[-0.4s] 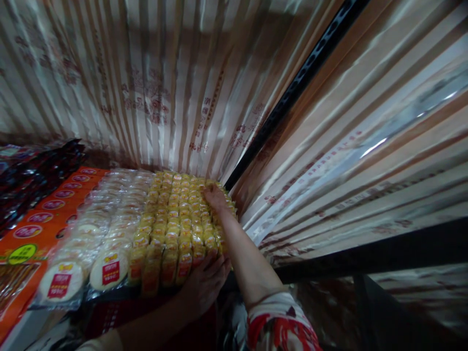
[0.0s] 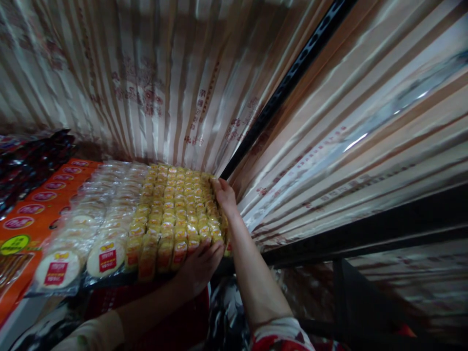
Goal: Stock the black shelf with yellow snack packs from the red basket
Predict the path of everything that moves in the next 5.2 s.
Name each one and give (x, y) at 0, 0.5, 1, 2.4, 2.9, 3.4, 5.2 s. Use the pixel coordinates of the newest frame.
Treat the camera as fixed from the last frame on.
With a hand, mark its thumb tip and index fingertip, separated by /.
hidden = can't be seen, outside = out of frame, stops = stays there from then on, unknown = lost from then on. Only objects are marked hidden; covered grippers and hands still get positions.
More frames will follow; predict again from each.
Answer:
right hand: (216, 182)/(215, 179) (224, 204)/(219, 204) (220, 205)/(217, 211) (232, 198)/(223, 207) (228, 198)/(224, 205) (224, 193)/(218, 203) (219, 192)/(216, 198)

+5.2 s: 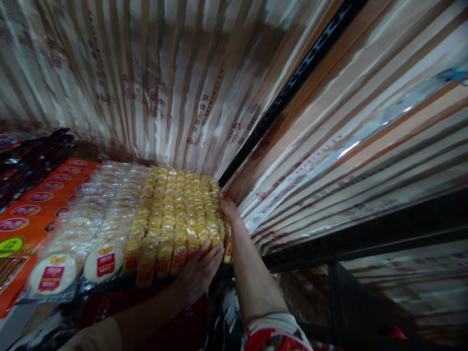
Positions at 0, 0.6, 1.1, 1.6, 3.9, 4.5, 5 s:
right hand: (219, 195)/(215, 201) (220, 186)/(216, 195) (218, 182)/(211, 192) (216, 181)/(207, 189) (227, 208)/(222, 219) (225, 272)/(227, 251) (225, 261)/(228, 241)

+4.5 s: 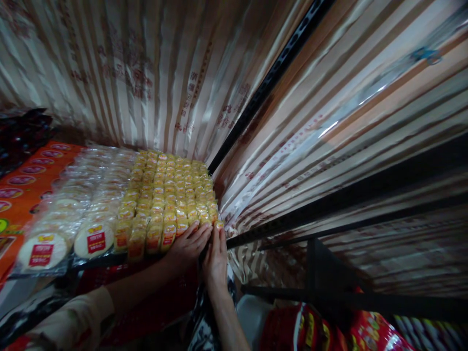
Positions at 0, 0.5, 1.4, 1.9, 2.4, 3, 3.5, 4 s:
left hand: (204, 248)/(213, 234) (204, 249)/(212, 235) (204, 249)/(212, 235) (204, 250)/(213, 236) (205, 250)/(214, 236) (205, 267)/(212, 257) (209, 264)/(216, 252) (216, 254)/(224, 240)
right hand: (213, 246)/(216, 228) (213, 236)/(217, 219) (216, 231)/(220, 218) (214, 236)/(220, 220) (216, 238)/(218, 222) (216, 240)/(220, 223) (220, 240)/(221, 223) (224, 237)/(220, 223)

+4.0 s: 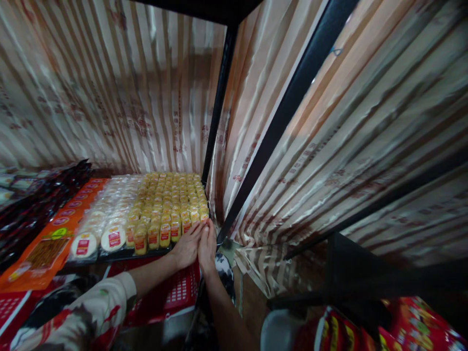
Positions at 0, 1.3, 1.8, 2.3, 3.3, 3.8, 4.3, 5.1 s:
left hand: (205, 246)/(213, 233) (200, 242)/(206, 233) (200, 242)/(206, 233) (200, 243)/(206, 233) (175, 269)/(183, 258) (150, 284)/(163, 269) (137, 277)/(147, 263) (133, 250)/(133, 241)
right hand: (207, 228)/(208, 219) (210, 207)/(209, 205) unknown

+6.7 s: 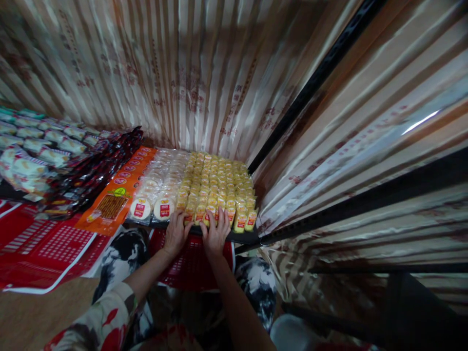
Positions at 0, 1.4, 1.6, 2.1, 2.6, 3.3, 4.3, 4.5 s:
left hand: (191, 222)/(188, 217) (191, 221)/(190, 215) (192, 220)/(190, 215) (193, 219)/(190, 214) (191, 221)/(191, 215) (189, 224)/(191, 218) stops

